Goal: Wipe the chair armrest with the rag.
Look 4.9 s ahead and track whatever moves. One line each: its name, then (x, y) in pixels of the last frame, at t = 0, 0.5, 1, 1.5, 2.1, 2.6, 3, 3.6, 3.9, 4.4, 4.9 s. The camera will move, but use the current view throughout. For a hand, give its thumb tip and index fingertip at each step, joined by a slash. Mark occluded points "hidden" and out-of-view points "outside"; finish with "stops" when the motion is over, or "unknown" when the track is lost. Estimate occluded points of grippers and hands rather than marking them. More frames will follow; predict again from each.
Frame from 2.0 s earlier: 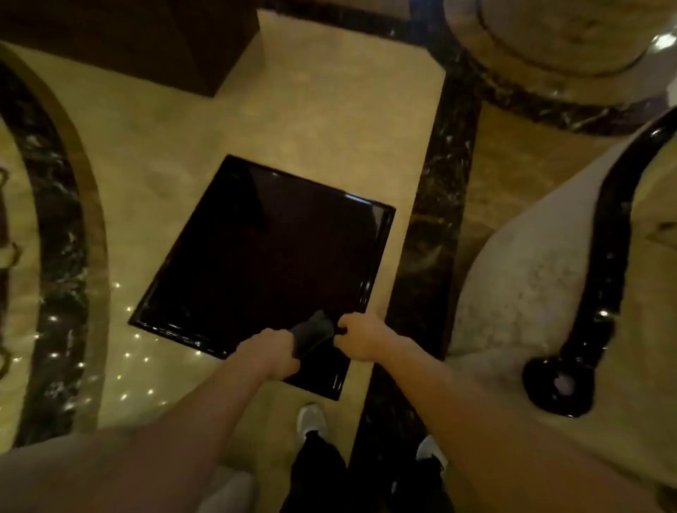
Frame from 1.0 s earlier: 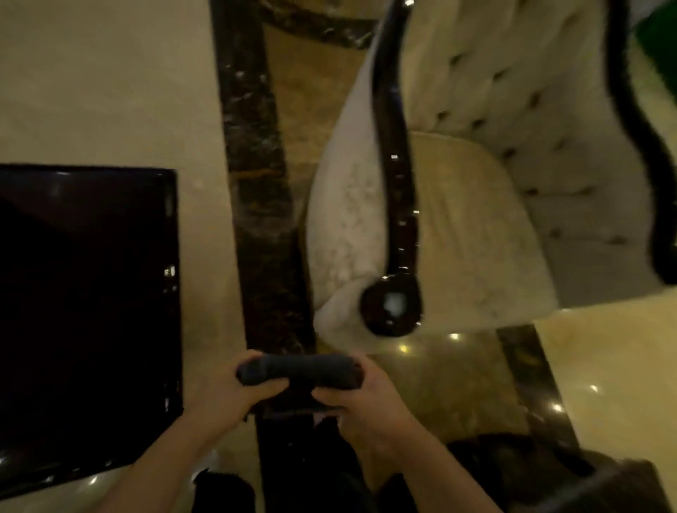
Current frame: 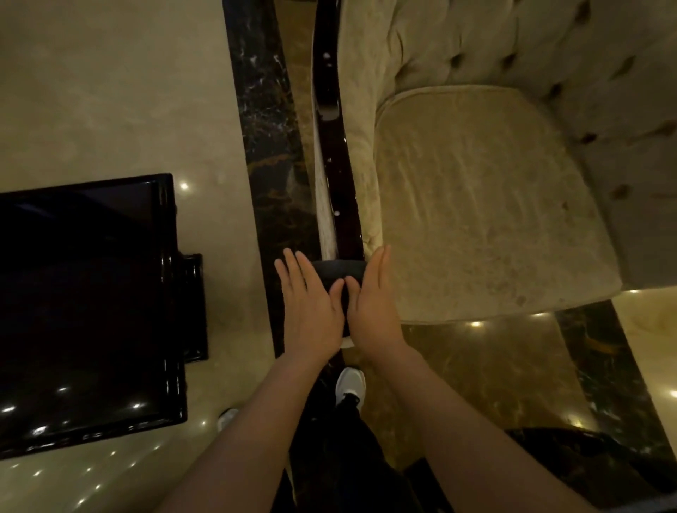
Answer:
dark gray rag: (341, 277) (344, 275) (339, 200) (331, 143) (328, 86) (328, 33) outside outside outside outside outside
left hand: (336, 279)/(295, 252) (340, 282)/(299, 256) (337, 205)/(293, 180) (329, 145)/(283, 128) (326, 87)/(274, 76) (323, 32)/(285, 6) outside outside outside outside outside
right hand: (351, 278)/(386, 245) (351, 280)/(389, 242) (358, 194)/(391, 160) (341, 134)/(371, 101) (336, 83)/(369, 53) (336, 36)/(363, 10) outside outside outside outside outside

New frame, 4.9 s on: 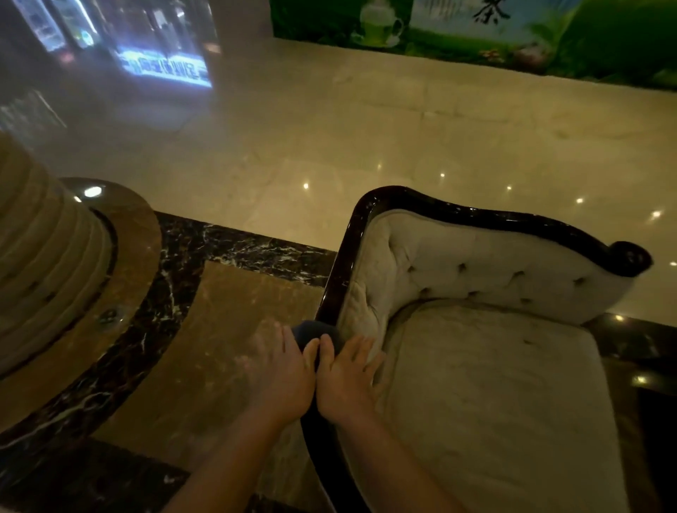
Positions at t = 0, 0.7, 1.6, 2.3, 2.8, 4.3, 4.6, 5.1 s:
dark gray rag: (315, 333) (345, 259) (364, 215) (398, 209) (415, 205) (508, 226) (559, 240) (560, 239)
left hand: (311, 338)/(281, 323) (340, 261)/(321, 262) (353, 211)/(346, 216) (393, 200)/(383, 216) (413, 196)/(396, 212) (504, 213)/(502, 220) (553, 228)/(549, 239) (551, 226)/(553, 238)
right hand: (323, 341)/(357, 335) (356, 276)/(376, 265) (373, 214)/(384, 239) (405, 215)/(417, 233) (415, 202)/(414, 222) (507, 224)/(511, 249) (562, 234)/(564, 261) (565, 235)/(564, 261)

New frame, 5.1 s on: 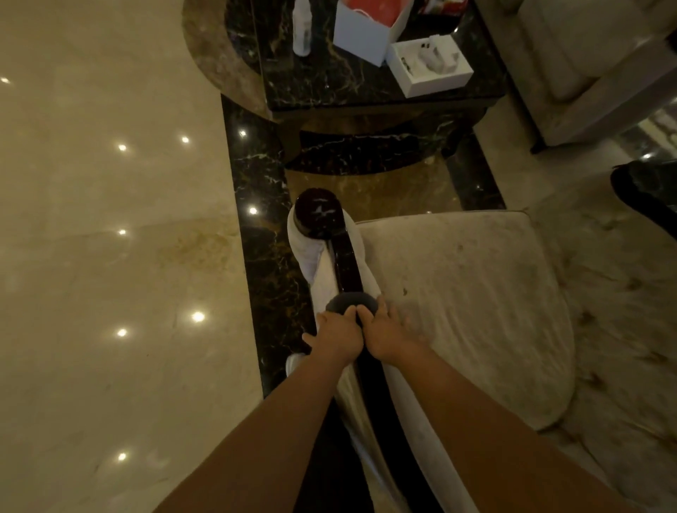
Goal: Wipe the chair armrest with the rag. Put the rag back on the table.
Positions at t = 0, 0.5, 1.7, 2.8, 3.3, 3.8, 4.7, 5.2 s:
dark gray rag: (351, 304) (334, 227) (320, 202) (317, 198) (315, 198) (315, 189) (338, 115) outside
left hand: (340, 321)/(334, 308) (331, 235)/(324, 242) (314, 187)/(284, 197) (317, 189)/(291, 193) (312, 195)/(293, 177) (309, 181)/(307, 174) (334, 96)/(340, 104) outside
right hand: (361, 304)/(381, 294) (338, 225)/(357, 221) (325, 192)/(352, 187) (326, 191)/(343, 179) (325, 191)/(315, 180) (324, 181)/(318, 177) (352, 102)/(355, 98) outside

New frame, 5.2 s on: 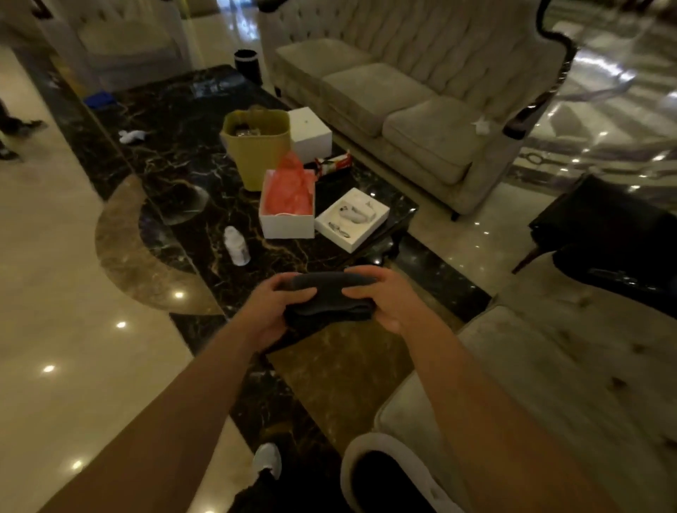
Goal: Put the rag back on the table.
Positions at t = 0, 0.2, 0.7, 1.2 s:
dark gray rag: (328, 296) (323, 262) (425, 220) (529, 163)
left hand: (319, 292)/(315, 278) (310, 257)/(312, 241) (417, 207)/(423, 204) (519, 152)/(518, 152)
right hand: (344, 295)/(342, 274) (340, 267)/(344, 249) (440, 220)/(443, 212) (561, 170)/(564, 167)

